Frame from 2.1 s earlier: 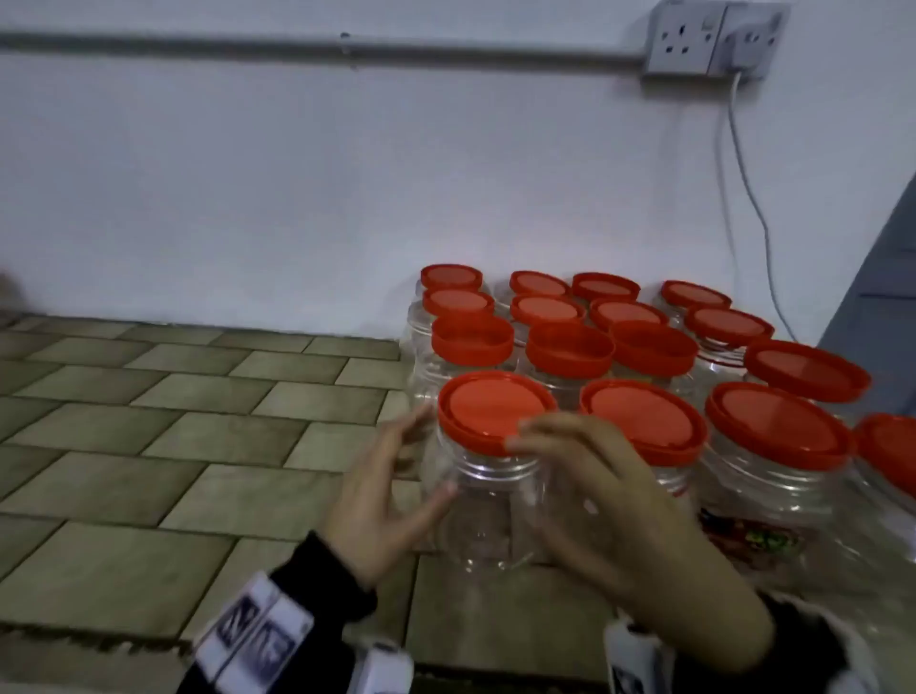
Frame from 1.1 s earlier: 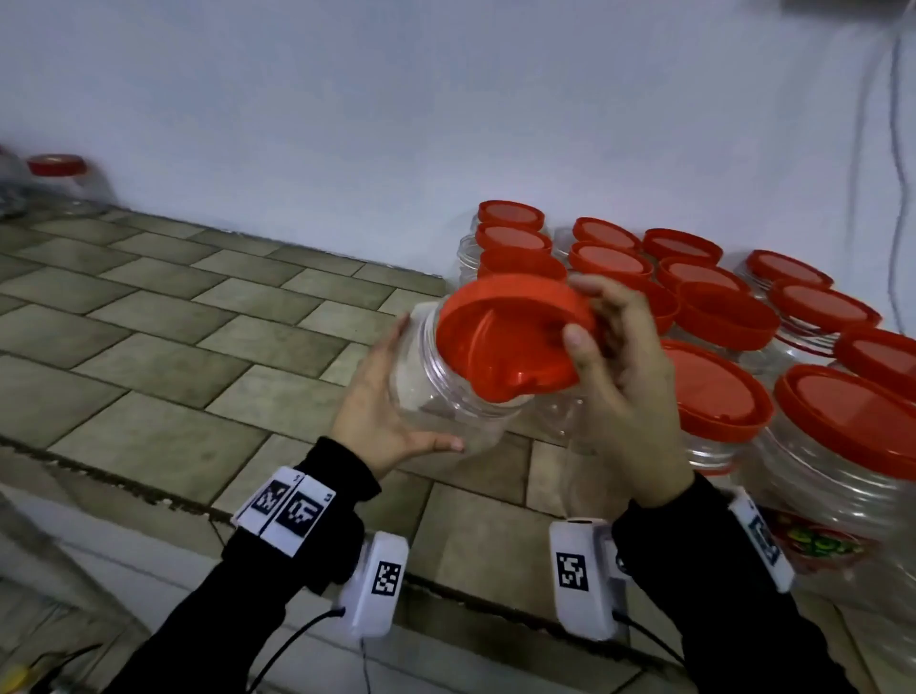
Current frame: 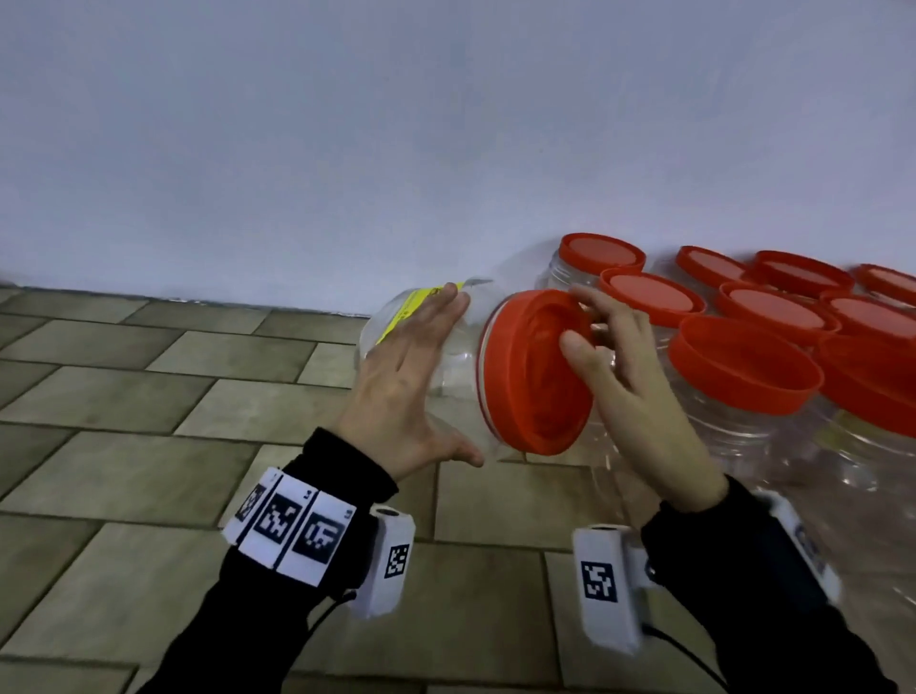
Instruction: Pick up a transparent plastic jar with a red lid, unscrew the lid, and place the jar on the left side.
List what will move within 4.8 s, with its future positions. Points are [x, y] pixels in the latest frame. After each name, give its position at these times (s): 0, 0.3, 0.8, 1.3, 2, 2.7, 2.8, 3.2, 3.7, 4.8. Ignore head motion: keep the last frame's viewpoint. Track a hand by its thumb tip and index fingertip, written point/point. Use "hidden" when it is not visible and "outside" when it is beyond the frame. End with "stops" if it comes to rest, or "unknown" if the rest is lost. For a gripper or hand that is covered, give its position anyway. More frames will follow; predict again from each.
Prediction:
clear jar with yellow and purple label: [426, 358] [417, 345] [400, 327] [399, 316] [400, 313] [413, 342] [416, 364] [425, 394] [425, 402] [443, 337]
red lid with folding handle: [540, 371] [515, 362] [492, 362] [496, 361] [489, 353] [515, 368] [522, 376] [519, 405] [512, 423] [464, 276]
left hand: [487, 469]/[469, 300] [472, 451]/[455, 300] [436, 441]/[449, 295] [438, 438]/[451, 296] [444, 429]/[441, 287] [464, 434]/[474, 315] [478, 431]/[479, 324] [475, 458]/[480, 334] [465, 465]/[469, 355] [451, 331]/[397, 296]
right hand: [559, 334]/[568, 283] [498, 455]/[533, 278] [464, 442]/[504, 279] [466, 391]/[513, 283] [449, 415]/[518, 262] [467, 334]/[516, 280] [475, 342]/[518, 294] [480, 437]/[515, 317] [486, 428]/[524, 342] [449, 318]/[487, 283]

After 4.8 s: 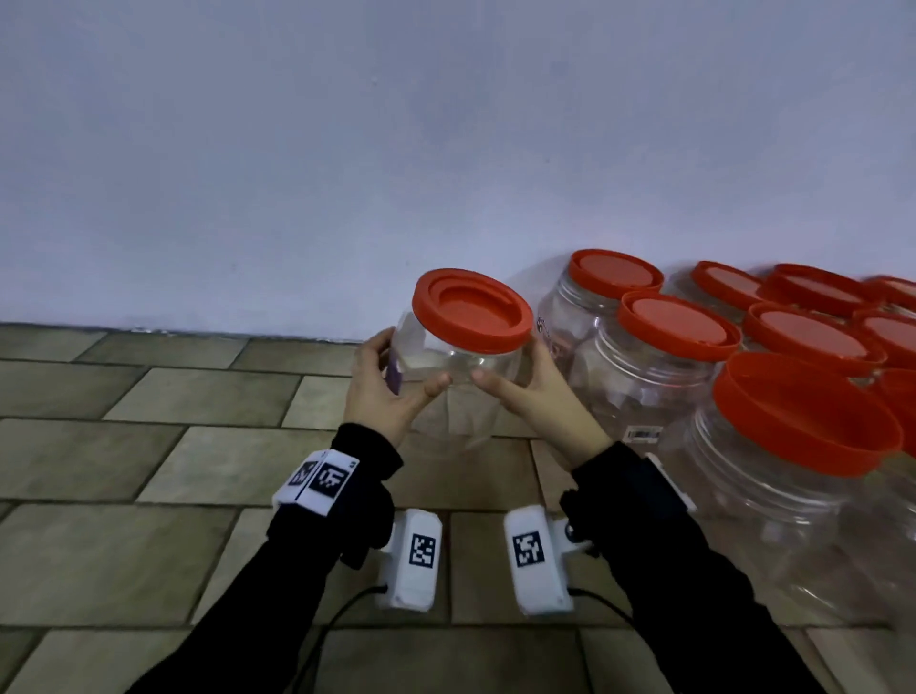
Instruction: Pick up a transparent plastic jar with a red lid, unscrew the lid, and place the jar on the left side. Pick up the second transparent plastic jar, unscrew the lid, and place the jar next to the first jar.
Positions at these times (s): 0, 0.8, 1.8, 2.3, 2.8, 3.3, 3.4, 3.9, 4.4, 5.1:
clear jar with yellow and purple label: [451, 379] [460, 332] [468, 327] stops
red lid with folding handle: [472, 308] [463, 275] stops
plain clear plastic jar: [759, 508] [759, 508] [759, 536] [493, 464] [434, 458] [442, 458] [438, 462] [436, 460] [443, 457] [441, 415]
flat-topped red lid: [806, 412] [806, 412] [804, 426] [635, 410] [521, 427] [531, 457] [528, 461] [518, 451] [525, 448] [445, 336]
left hand: [462, 375]/[395, 329] [455, 333]/[402, 289] [779, 584]/[667, 429] [538, 541]/[469, 388] [471, 532]/[426, 382] [467, 547]/[446, 389] [462, 543]/[443, 389] [463, 536]/[436, 385] [469, 539]/[441, 388] [455, 435]/[394, 362]
right hand: [462, 365]/[498, 315] [463, 316]/[511, 281] [789, 508]/[787, 437] [721, 402]/[697, 361] [551, 394]/[532, 390] [522, 542]/[519, 369] [540, 547]/[501, 393] [523, 549]/[500, 379] [504, 524]/[508, 360] [465, 418]/[493, 370]

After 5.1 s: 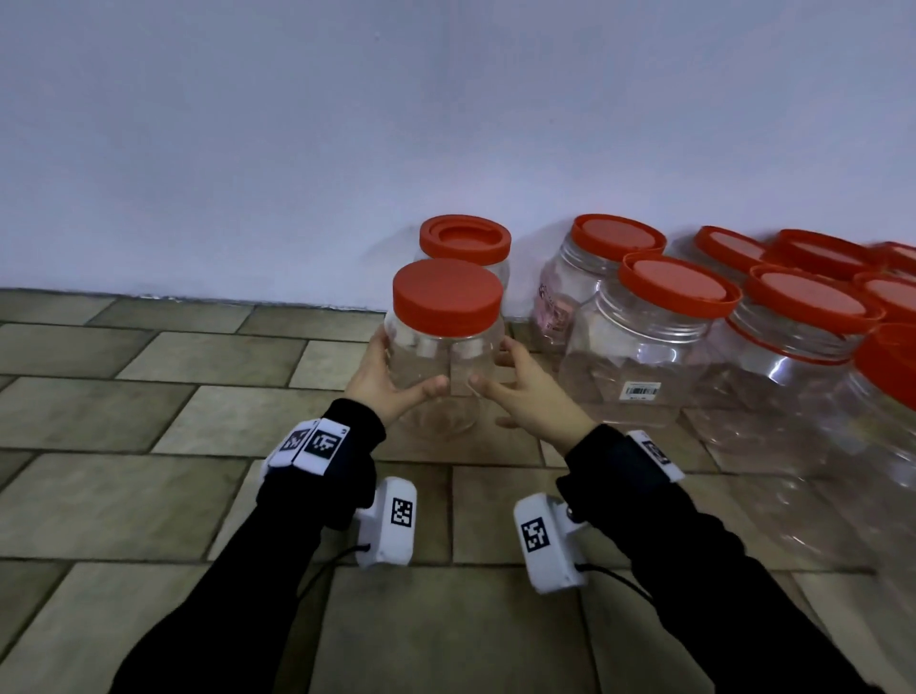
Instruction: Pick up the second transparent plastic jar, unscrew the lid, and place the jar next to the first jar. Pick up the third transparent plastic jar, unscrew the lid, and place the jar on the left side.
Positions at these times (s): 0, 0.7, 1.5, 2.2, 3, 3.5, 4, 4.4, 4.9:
clear jar with barcode sticker: [641, 358] [641, 358] [651, 368] [633, 376] [572, 419] stops
red lid with folding handle: [678, 283] [680, 284] [684, 294] [698, 371] [669, 432] [659, 422] stops
left hand: [457, 386]/[398, 322] [643, 388]/[589, 293] [647, 405]/[574, 310] [634, 472]/[581, 306] [569, 508]/[581, 345] [582, 504]/[583, 341] [583, 503]/[588, 345] stops
right hand: [467, 372]/[495, 330] [680, 308]/[691, 251] [703, 332]/[717, 300] [723, 313]/[714, 299] [673, 384]/[653, 319] [632, 497]/[644, 327] [634, 432]/[656, 333] [643, 418]/[648, 328] [644, 485]/[638, 309]

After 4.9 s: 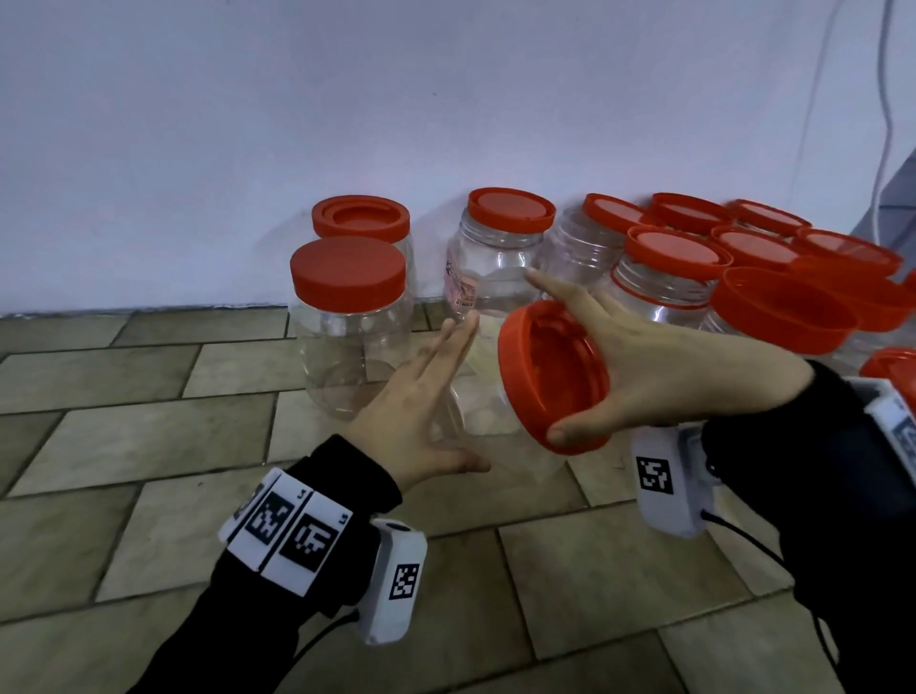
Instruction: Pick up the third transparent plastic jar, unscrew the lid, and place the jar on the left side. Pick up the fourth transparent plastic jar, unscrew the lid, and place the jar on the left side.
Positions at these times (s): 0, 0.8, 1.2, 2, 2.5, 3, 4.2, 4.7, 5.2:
clear jar with barcode sticker: [475, 384] [390, 466] [344, 457] [353, 454] stops
red lid with folding handle: [554, 376] [395, 367] [334, 357] [321, 359] stops
clear jar with pink label: [495, 268] [495, 268] [495, 268] [495, 268] [504, 274] [571, 362] [653, 581] [688, 585] [693, 584]
red lid with folding handle: [511, 209] [511, 209] [511, 209] [511, 209] [513, 216] [610, 256] [754, 523] [774, 538] [743, 520]
left hand: [496, 466]/[479, 313] [400, 520]/[308, 368] [345, 492]/[239, 369] [526, 304]/[469, 248] [505, 303]/[433, 264] [593, 385]/[501, 341] outside/[608, 448] outside/[645, 446] outside/[647, 452]
right hand: [536, 435]/[520, 271] [412, 461]/[459, 315] [381, 425]/[403, 312] [527, 243]/[531, 200] [517, 246]/[516, 210] [655, 242]/[654, 204] [836, 543]/[688, 414] [806, 633]/[730, 416] [806, 545]/[694, 430]

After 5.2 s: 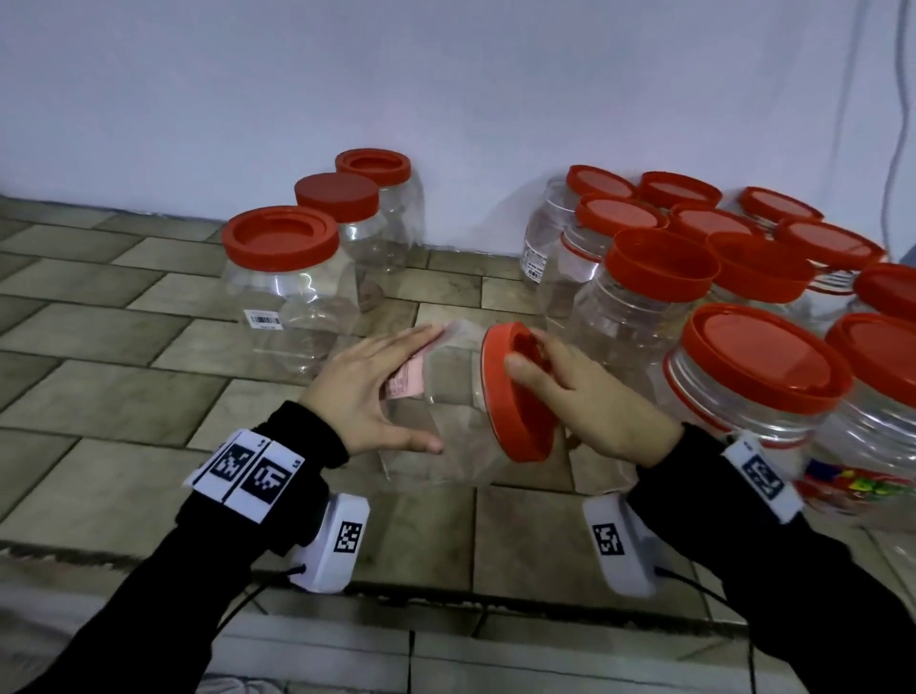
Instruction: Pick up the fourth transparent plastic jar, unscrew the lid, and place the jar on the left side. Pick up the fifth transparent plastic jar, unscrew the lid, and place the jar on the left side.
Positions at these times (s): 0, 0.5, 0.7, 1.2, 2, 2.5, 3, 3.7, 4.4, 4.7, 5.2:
clear jar with pink label: [441, 401] [428, 394] [422, 398] [436, 416] [335, 419] [228, 395] [232, 389] stops
red lid with folding handle: [520, 391] [507, 381] [498, 392] [515, 423] [343, 333] [214, 313] [204, 312] stops
clear jar with red neck ring: [730, 429] [730, 429] [730, 429] [730, 429] [730, 429] [730, 429] [730, 429] [700, 432] [557, 395] [458, 350] [438, 345]
red lid with folding handle: [766, 356] [766, 356] [766, 356] [766, 356] [766, 356] [766, 356] [766, 356] [746, 351] [678, 356] [555, 329] [526, 329]
left hand: [451, 451]/[443, 318] [431, 440]/[429, 312] [419, 445]/[434, 316] [429, 471]/[460, 333] [307, 449]/[281, 347] [178, 417]/[159, 333] [191, 393]/[175, 273] [736, 488]/[661, 354] [602, 476]/[547, 336] [487, 408]/[444, 283] [458, 390]/[436, 270]
right hand: [491, 371]/[505, 323] [499, 369]/[509, 360] [486, 420]/[507, 288] [472, 381]/[507, 322] [348, 442]/[405, 324] [220, 411]/[297, 312] [373, 397]/[403, 331] [767, 420]/[771, 357] [781, 365]/[785, 326] [591, 272]/[584, 255] [527, 278]/[523, 271]

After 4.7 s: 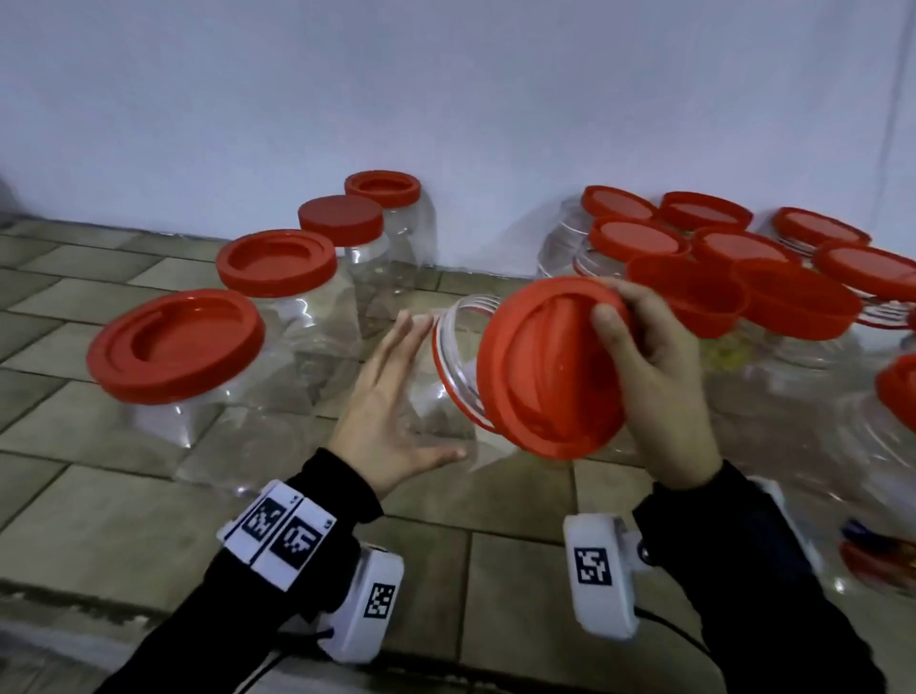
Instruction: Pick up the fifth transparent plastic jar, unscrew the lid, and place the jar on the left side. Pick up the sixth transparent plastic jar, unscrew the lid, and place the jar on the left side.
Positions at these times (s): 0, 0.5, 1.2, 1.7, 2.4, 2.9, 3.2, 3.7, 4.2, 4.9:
clear jar with red neck ring: [455, 384] [413, 364] [437, 350] [439, 349] [448, 335] [465, 295] [466, 261] [468, 243] stops
red lid with folding handle: [557, 366] [519, 356] [505, 330] [513, 345] [487, 296] [472, 229] [473, 207] [473, 193] stops
plain clear plastic jar: [701, 358] [701, 358] [701, 358] [701, 358] [701, 358] [701, 358] [701, 358] [701, 358] [640, 367] [469, 312]
flat red lid with white sticker: [690, 292] [690, 292] [690, 292] [690, 292] [690, 292] [690, 292] [690, 292] [690, 292] [675, 292] [542, 293]
left hand: [475, 456]/[434, 315] [447, 433]/[428, 301] [459, 412]/[439, 286] [459, 405]/[461, 284] [464, 380]/[418, 268] [469, 286]/[426, 250] [466, 260]/[427, 236] [497, 275]/[477, 229] [663, 395]/[604, 293] [483, 377]/[461, 264]
right hand: [593, 309]/[585, 290] [529, 309]/[526, 300] [492, 409]/[508, 256] [518, 425]/[499, 276] [465, 317]/[531, 262] [470, 286]/[517, 246] [473, 260]/[517, 223] [484, 222]/[505, 180] [655, 314]/[659, 274] [583, 278]/[564, 269]

